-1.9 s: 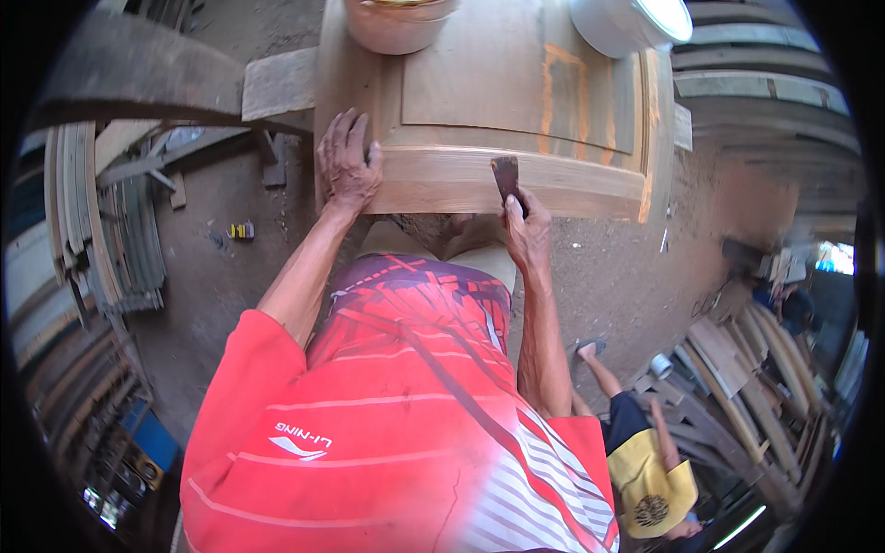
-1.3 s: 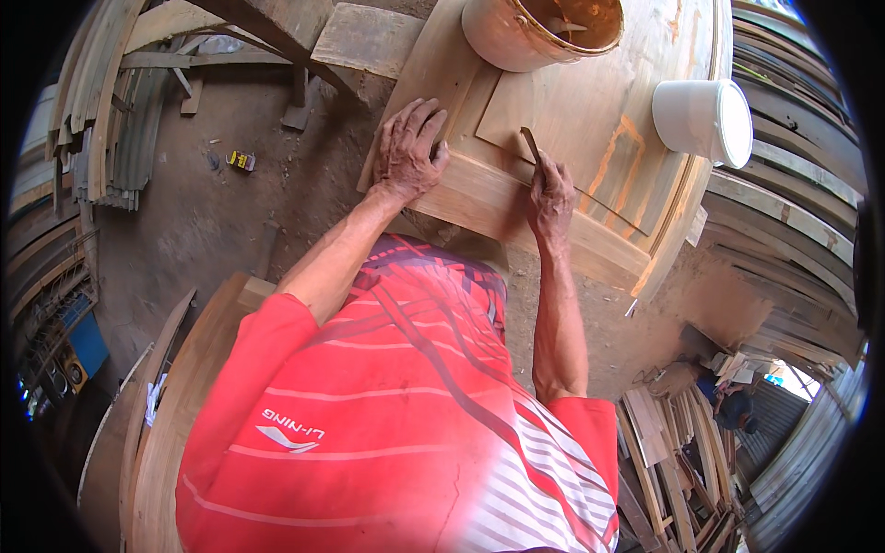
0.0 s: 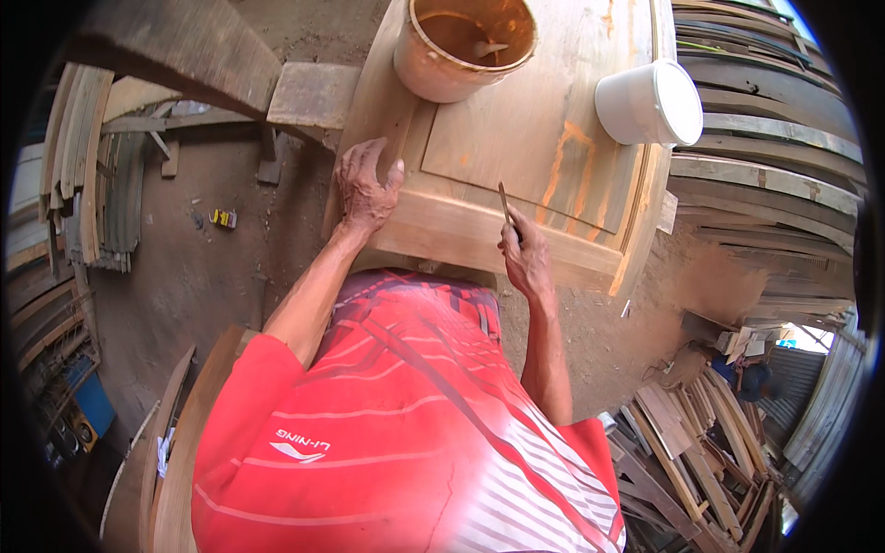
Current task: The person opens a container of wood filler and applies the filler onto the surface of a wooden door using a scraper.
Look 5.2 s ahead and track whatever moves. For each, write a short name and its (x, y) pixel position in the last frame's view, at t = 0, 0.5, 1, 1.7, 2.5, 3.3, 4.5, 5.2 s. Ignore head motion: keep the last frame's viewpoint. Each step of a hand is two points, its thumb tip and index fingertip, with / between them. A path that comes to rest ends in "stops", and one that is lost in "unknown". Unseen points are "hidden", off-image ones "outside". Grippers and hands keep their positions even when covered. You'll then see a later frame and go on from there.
metal scraper with dark handle: (507, 212) (657, 214) (697, 141) (698, 135) (526, 127) (540, 180) (698, 148) (638, 158)
open white bucket with brown-stained interior: (463, 44) (451, 36) (405, 176) (252, 290) (107, 146) (113, 99) (155, 12) (155, 12)
round white plastic lid: (678, 102) (678, 102) (678, 102) (678, 102) (678, 102) (678, 102) (660, 111) (587, 179)
left hand: (398, 167)/(383, 142) (424, 51)/(413, 41) (342, 240)/(323, 205) (266, 328)/(271, 314) (99, 187)/(98, 178) (79, 133)/(95, 129) (333, 208)/(303, 202) (535, 168)/(532, 160)
right hand: (506, 226)/(510, 206) (649, 207)/(652, 196) (690, 138)/(684, 134) (693, 131)/(690, 127) (521, 144)/(520, 129) (531, 188)/(534, 179) (683, 145)/(685, 147) (648, 175)/(649, 169)

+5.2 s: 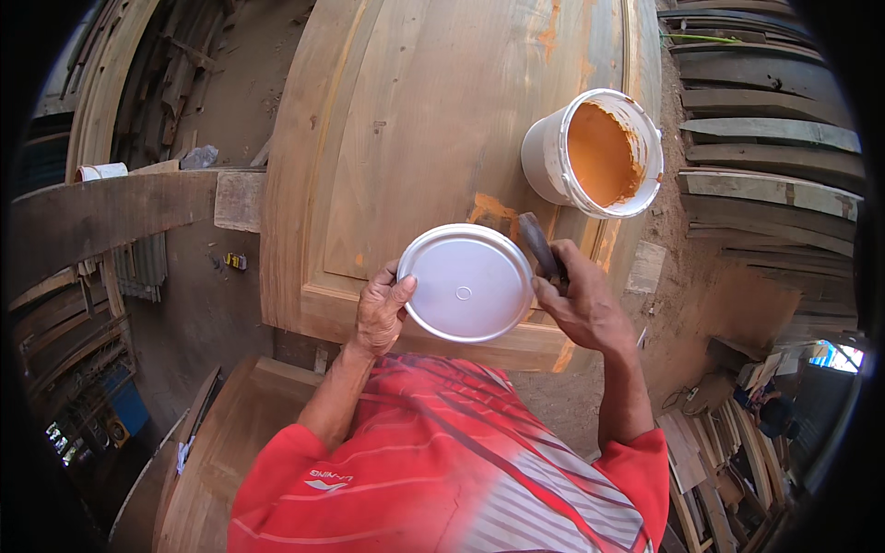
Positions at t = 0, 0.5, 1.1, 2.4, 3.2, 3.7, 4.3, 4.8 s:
metal scraper with dark handle: (539, 249) (600, 179) (635, 157) (397, 128) (377, 166) (391, 216) (361, 247) (356, 275)
round white plastic lid: (465, 283) (416, 305) (404, 304) (404, 304) (404, 304) (404, 304) (404, 304) (416, 336)
left hand: (402, 277)/(414, 258) (385, 296)/(385, 285) (336, 291)/(326, 274) (258, 228)/(271, 233) (261, 224)/(276, 229) (267, 220)/(283, 229) (363, 296)/(350, 281) (393, 337)/(384, 319)
right hand: (551, 271)/(558, 260) (601, 178)/(607, 181) (644, 164)/(648, 185) (405, 143)/(403, 130) (379, 167)/(388, 169) (391, 238)/(397, 213) (361, 256)/(368, 238) (359, 288)/(360, 266)

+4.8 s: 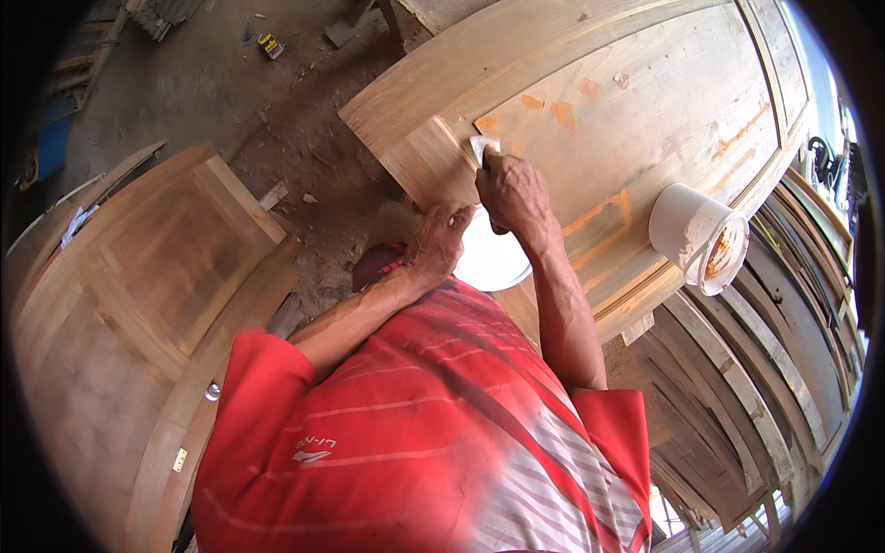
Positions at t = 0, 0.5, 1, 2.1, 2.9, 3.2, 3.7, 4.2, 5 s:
metal scraper with dark handle: (485, 153) (519, 176) (511, 171) (568, 145) (520, 177) (583, 104) (575, 130) (640, 80) (609, 95)
round white plastic lid: (489, 250) (405, 184) (438, 65) (441, 70) (449, 69) (464, 72) (468, 75) (459, 74) (444, 78)
left hand: (457, 234)/(472, 212) (356, 198)/(346, 166) (386, 69)/(371, 43) (389, 66)/(379, 63) (398, 64)/(387, 62) (413, 67)/(405, 65) (412, 68)/(405, 64) (406, 64)/(395, 69) (393, 66)/(381, 73)
right hand: (484, 167)/(493, 150) (526, 198)/(521, 170) (523, 198)/(515, 171) (575, 172)/(570, 147) (518, 189)/(519, 189) (585, 136)/(578, 131) (572, 153)/(570, 142) (641, 87)/(636, 93) (626, 121)/(612, 101)

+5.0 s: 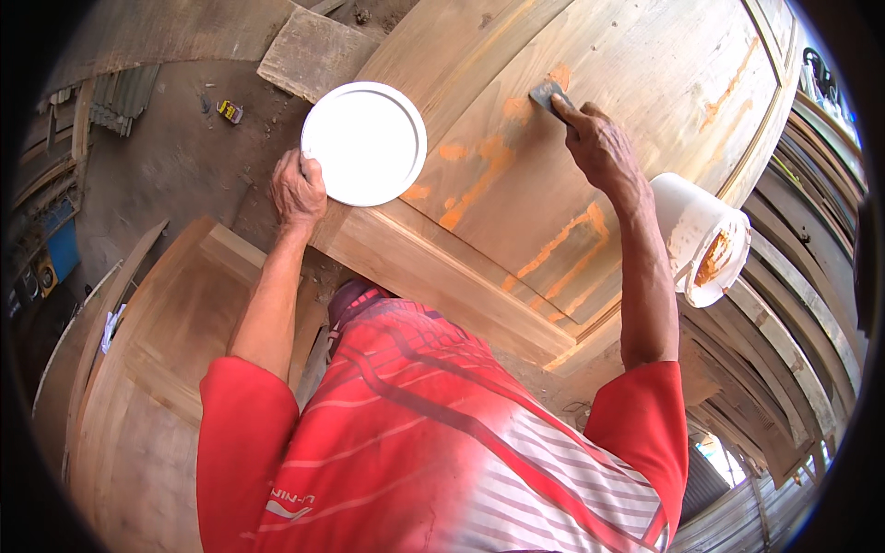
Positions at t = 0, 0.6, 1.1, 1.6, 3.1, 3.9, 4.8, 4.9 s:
metal scraper with dark handle: (552, 100) (604, 77) (599, 75) (620, 57) (657, 43) (646, 55) (631, 26) (646, 19)
left hand: (310, 154)/(308, 156) (306, 156)/(306, 158) (307, 156)/(306, 160) (306, 156)/(307, 159) (313, 159)/(313, 162) (301, 164)/(302, 165) (275, 150)/(273, 130) (284, 93)/(286, 72)
right hand: (578, 126)/(557, 105) (616, 99)/(610, 78) (613, 95)/(608, 76) (628, 76)/(626, 56) (658, 55)/(657, 40) (641, 73)/(647, 54) (646, 43)/(639, 39) (658, 40)/(653, 39)

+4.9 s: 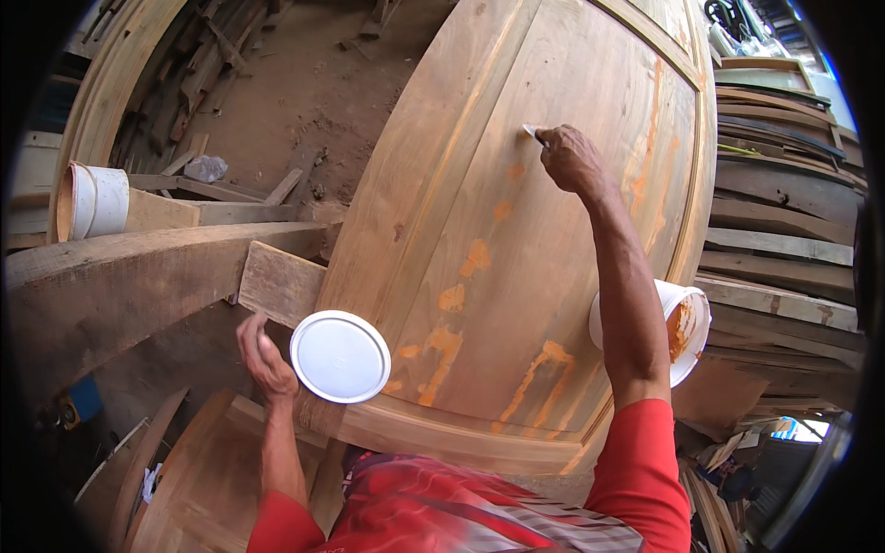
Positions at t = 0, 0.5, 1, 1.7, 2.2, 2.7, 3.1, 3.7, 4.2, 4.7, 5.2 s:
metal scraper with dark handle: (536, 135) (544, 101) (531, 94) (539, 111) (537, 95) (550, 75) (551, 81) (558, 71) (561, 59) (548, 117) (572, 218)
left hand: (262, 335)/(258, 313) (298, 230)/(292, 222) (296, 231)/(290, 231) (297, 234)/(291, 235) (297, 233)/(291, 233) (295, 233)/(289, 233) (294, 235)/(288, 234) (294, 235)/(289, 233) (297, 234)/(292, 233) stops
right hand: (554, 153)/(550, 152) (560, 111)/(547, 98) (551, 110)/(538, 95) (551, 118)/(542, 105) (547, 110)/(541, 101) (558, 89)/(555, 79) (559, 91)/(557, 82) (568, 80)/(563, 74) (571, 64)/(570, 61) (556, 131)/(548, 126) (572, 233)/(570, 218)

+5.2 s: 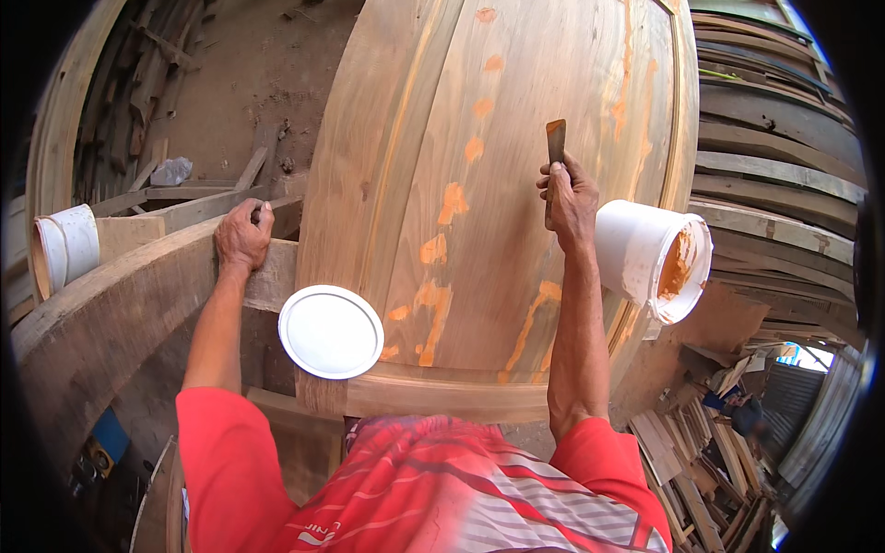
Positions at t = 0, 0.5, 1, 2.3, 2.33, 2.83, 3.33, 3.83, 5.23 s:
metal scraper with dark handle: (556, 149) (524, 121) (527, 118) (495, 420) (498, 416) (462, 436) (507, 416) (491, 443) (559, 106)
left hand: (267, 205)/(259, 211) (267, 208)/(259, 212) (268, 205)/(261, 210) (250, 202)/(250, 183) (249, 214)/(248, 194) (271, 364)/(270, 366) (282, 354)/(284, 348) (254, 333)/(256, 318) (269, 209)/(261, 213)
right hand: (558, 164)/(554, 149) (528, 145)/(526, 129) (530, 139)/(532, 121) (483, 425)/(505, 414) (485, 422)/(508, 413) (455, 445)/(463, 434) (509, 428)/(510, 426) (498, 465)/(494, 447) (566, 119)/(566, 107)

